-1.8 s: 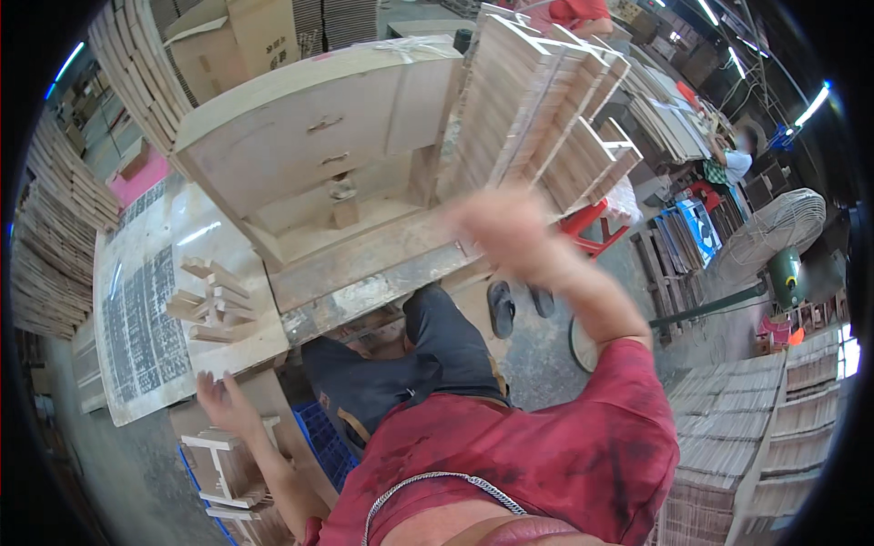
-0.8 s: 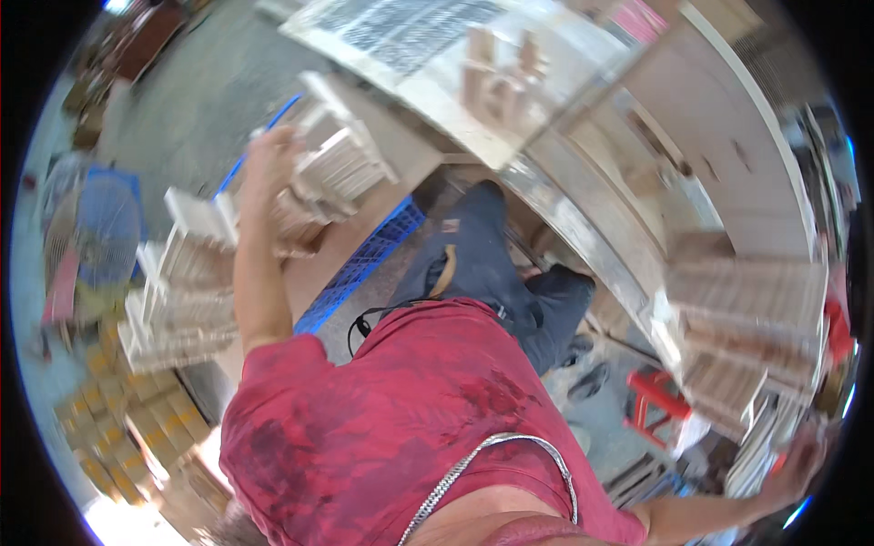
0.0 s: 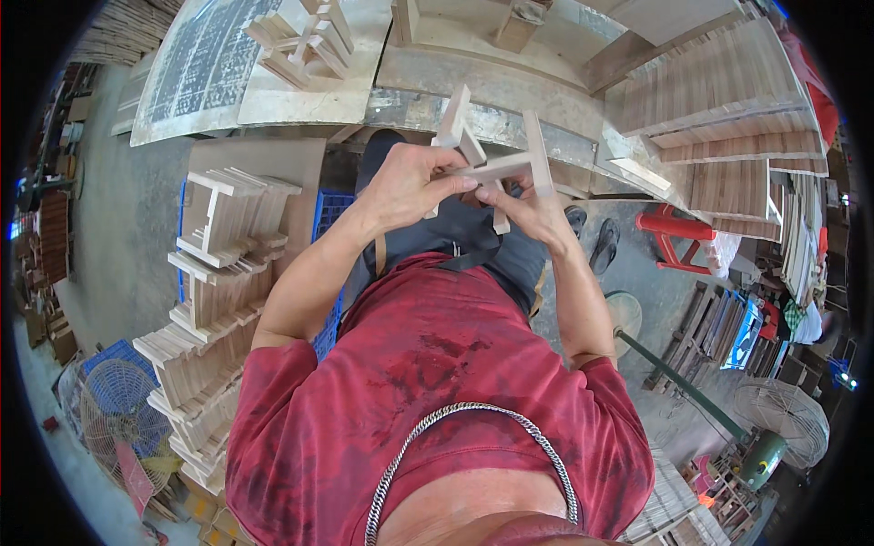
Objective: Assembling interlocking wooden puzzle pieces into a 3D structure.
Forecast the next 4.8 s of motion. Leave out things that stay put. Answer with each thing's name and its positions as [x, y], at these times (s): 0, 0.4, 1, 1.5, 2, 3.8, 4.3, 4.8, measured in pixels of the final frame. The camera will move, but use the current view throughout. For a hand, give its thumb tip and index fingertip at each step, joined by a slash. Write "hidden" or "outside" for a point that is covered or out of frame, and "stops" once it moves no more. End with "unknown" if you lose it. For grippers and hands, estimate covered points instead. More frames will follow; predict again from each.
H-shaped wooden piece: [497, 167] [476, 153] [502, 157] [415, 124] [267, 0] [296, 40] stops
H-shaped wooden piece: [471, 150] [464, 148] [474, 151] [435, 133] [266, 6] [293, 42] stops
H-shaped wooden piece: [218, 270] [218, 270] [218, 270] [218, 270] [218, 270] [218, 270] [206, 282] [299, 208]
H-shaped wooden piece: hidden hidden hidden hidden hidden [790, 82] hidden [417, 152]
left hand: [467, 183]/[466, 176] [457, 165]/[458, 162] [474, 168]/[474, 141] [398, 145]/[402, 117] [307, 65]/[269, 57] [211, 162]/[213, 166] [224, 232]/[209, 222] [289, 256]/[284, 232]
right hand: [479, 194]/[485, 175] [472, 181]/[472, 169] [484, 162]/[485, 160] [499, 104]/[480, 90] outside [791, 104]/[799, 80] unknown

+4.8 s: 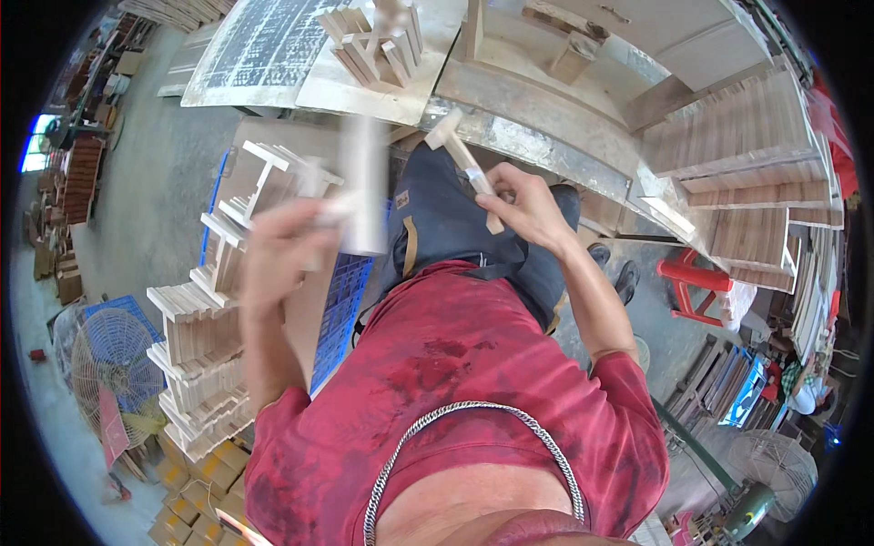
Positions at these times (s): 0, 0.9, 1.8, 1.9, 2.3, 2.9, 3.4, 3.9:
H-shaped wooden piece: [376, 38] [376, 38] [376, 38] [376, 38] [376, 38] [376, 38] [374, 32] [351, 27]
H-shaped wooden piece: [371, 38] [371, 38] [371, 38] [371, 38] [371, 38] [371, 38] [372, 35] [351, 31]
H-shaped wooden piece: [341, 198] [515, 189] [452, 114] [441, 90] outside [385, 20] [385, 20] [364, 17]
H-shaped wooden piece: [467, 164] [500, 180] [476, 130] [466, 84] outside [380, 22] [384, 25] [366, 30]
nested stack of wooden cross stands: [371, 49] [371, 49] [371, 49] [371, 49] [371, 49] [371, 49] [375, 44] [354, 35]
left hand: [331, 235]/[330, 212] [498, 188]/[500, 169] [430, 137]/[429, 105] [414, 103]/[406, 80] [383, 64]/[338, 52] [389, 81]/[349, 51] [408, 70]/[348, 56] [386, 65]/[332, 54]
right hand: [482, 199]/[493, 192] [508, 206]/[509, 197] [521, 105]/[508, 93] [497, 65]/[490, 52] outside outside/[428, 3] outside outside/[439, 4]

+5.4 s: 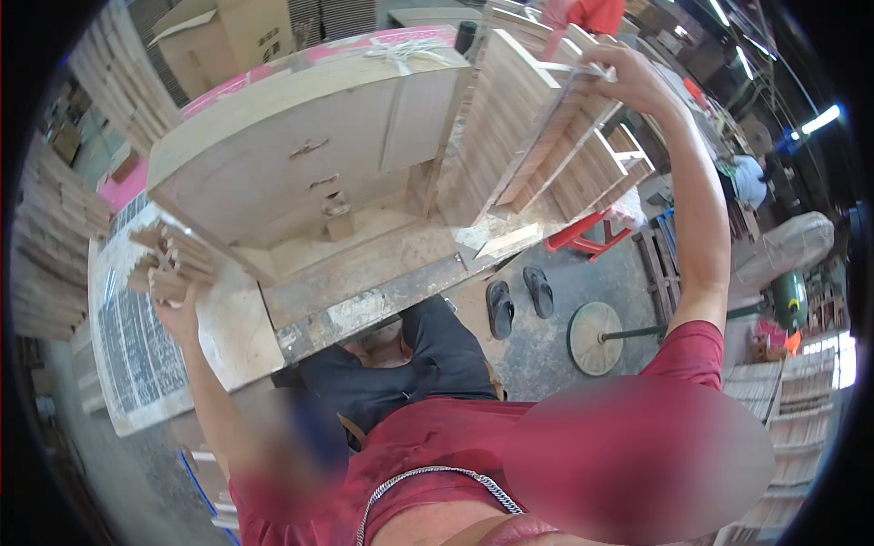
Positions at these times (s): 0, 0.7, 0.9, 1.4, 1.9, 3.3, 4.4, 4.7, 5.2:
nested stack of wooden cross stands: [173, 265] [174, 287] stops
H-shaped wooden piece: outside outside outside [239, 517] [183, 492] [390, 357] [275, 395] [212, 341] [215, 347]
H-shaped wooden piece: [584, 68] [566, 69] [557, 62] [659, 53] [543, 280] [378, 356] [296, 378] [218, 335] [217, 345]
H-shaped wooden piece: hidden hidden hidden hidden [275, 526] [275, 526] [275, 526] [275, 526] [240, 516]
left hand: [188, 285]/[160, 289] [219, 501]/[206, 501] [235, 514]/[216, 509] [238, 481]/[231, 482] [198, 497]/[192, 488] [383, 373]/[373, 358] [285, 405]/[276, 393] [228, 471]/[206, 470] [233, 501]/[226, 497]
right hand: [596, 79]/[587, 55] [582, 68]/[578, 54] [563, 71]/[562, 51] [654, 56]/[646, 41] [547, 320]/[549, 302] [408, 373]/[391, 357] [307, 345]/[298, 337] [241, 319]/[238, 309] [349, 342]/[331, 334]

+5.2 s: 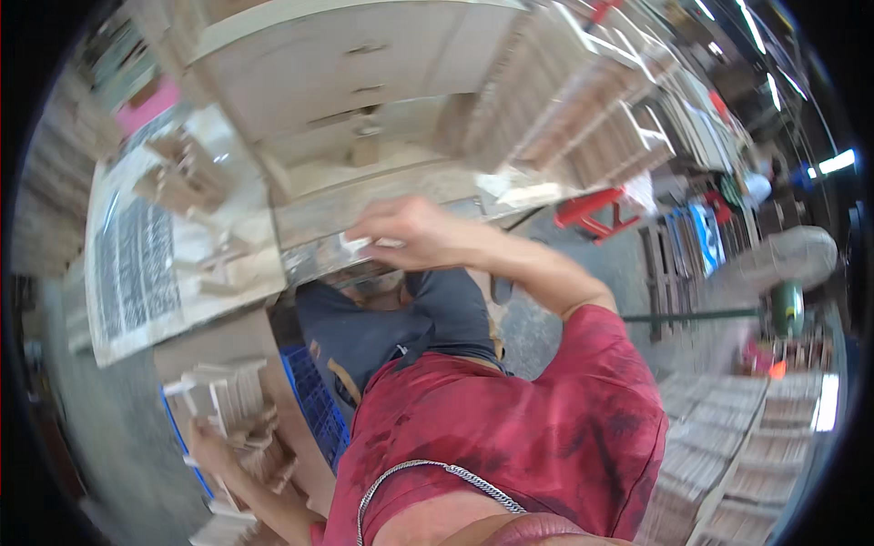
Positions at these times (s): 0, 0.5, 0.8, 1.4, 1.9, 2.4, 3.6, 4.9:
H-shaped wooden piece: [205, 437] [168, 401] [310, 336] [444, 269] [434, 254] [420, 259] [365, 293] [207, 250]
H-shaped wooden piece: [631, 66] [626, 57] [660, 124] [433, 248] [416, 247] [410, 255] [371, 288] [226, 240]
left hand: [200, 424]/[194, 419] [157, 405]/[146, 384] [264, 344]/[253, 315] [425, 289]/[423, 279] [415, 266]/[408, 259] [415, 269]/[408, 263] [379, 295]/[364, 258] [259, 262]/[223, 262]
right hand: [371, 251]/[355, 238] [635, 74]/[631, 58] [650, 171]/[661, 164] [449, 283]/[446, 249] [437, 273]/[430, 254] [426, 270]/[418, 261] [384, 282]/[389, 286] [257, 227]/[247, 201]

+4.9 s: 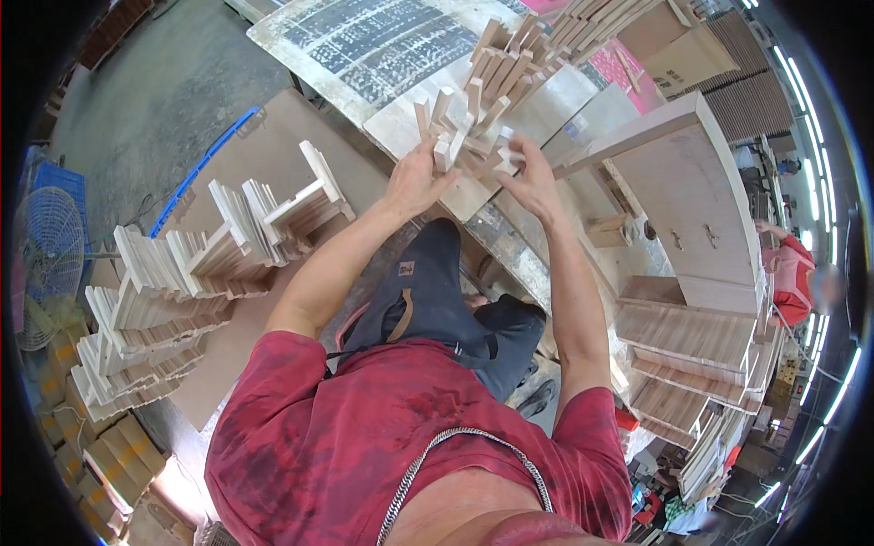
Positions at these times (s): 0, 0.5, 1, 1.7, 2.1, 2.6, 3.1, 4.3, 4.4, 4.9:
H-shaped wooden piece: [462, 130] [460, 129] [470, 136] [503, 136] [479, 128] stops
H-shaped wooden piece: [467, 139] [467, 138] [476, 144] [506, 141] [481, 131] stops
H-shaped wooden piece: [212, 239] [212, 239] [212, 239] [212, 239] [212, 239] [211, 237] [236, 144] [519, 315] [526, 316] [512, 312]
H-shaped wooden piece: hidden hidden hidden hidden [748, 377] [756, 361] [638, 363] [508, 305] [506, 298] [509, 308]
left hand: [463, 182]/[437, 143] [460, 187]/[447, 137] [459, 178]/[435, 158] [470, 155]/[456, 143] [384, 162]/[369, 134] [284, 212]/[269, 192] [256, 175]/[266, 166] [499, 317]/[499, 302] [509, 321]/[515, 308] [506, 315]/[519, 303]
right hand: [493, 165]/[506, 141] [494, 134]/[497, 123] [499, 151]/[516, 150] [506, 184]/[539, 163] [743, 387]/[758, 381] [745, 364]/[750, 355] [619, 389]/[642, 376] [508, 332]/[506, 322] [508, 329]/[506, 327] [521, 309]/[513, 308]

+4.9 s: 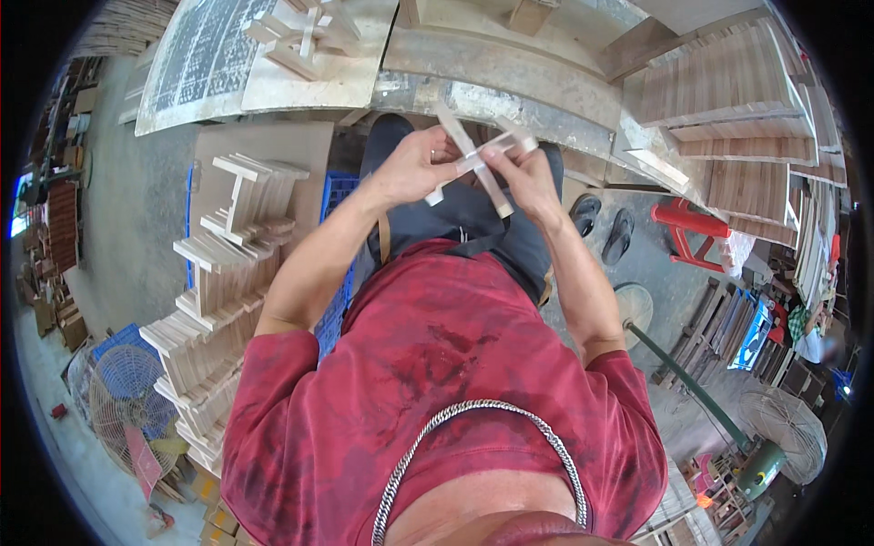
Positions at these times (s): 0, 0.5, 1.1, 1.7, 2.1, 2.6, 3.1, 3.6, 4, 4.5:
H-shaped wooden piece: [472, 160] [477, 118] [480, 113] [474, 111] [450, 111] [447, 136] [459, 166] [415, 132] [245, 30] [265, 6]
H-shaped wooden piece: [472, 158] [457, 108] [459, 105] [478, 121] [452, 116] [449, 144] [453, 167] [453, 147] [295, 10] outside
left hand: [464, 168]/[474, 146] [466, 144]/[461, 122] [466, 140]/[463, 121] [463, 131]/[459, 115] [443, 130]/[443, 106] [448, 146]/[439, 111] [460, 174]/[459, 157] [419, 160]/[414, 140] [273, 95]/[221, 91] [322, 64]/[302, 62]
right hand: [484, 151]/[481, 156] [486, 161]/[496, 116] [499, 158]/[479, 118] [596, 199]/[605, 178] [613, 162]/[611, 160] [539, 167]/[531, 157] [471, 171]/[473, 175] [524, 116]/[508, 101] outside outside

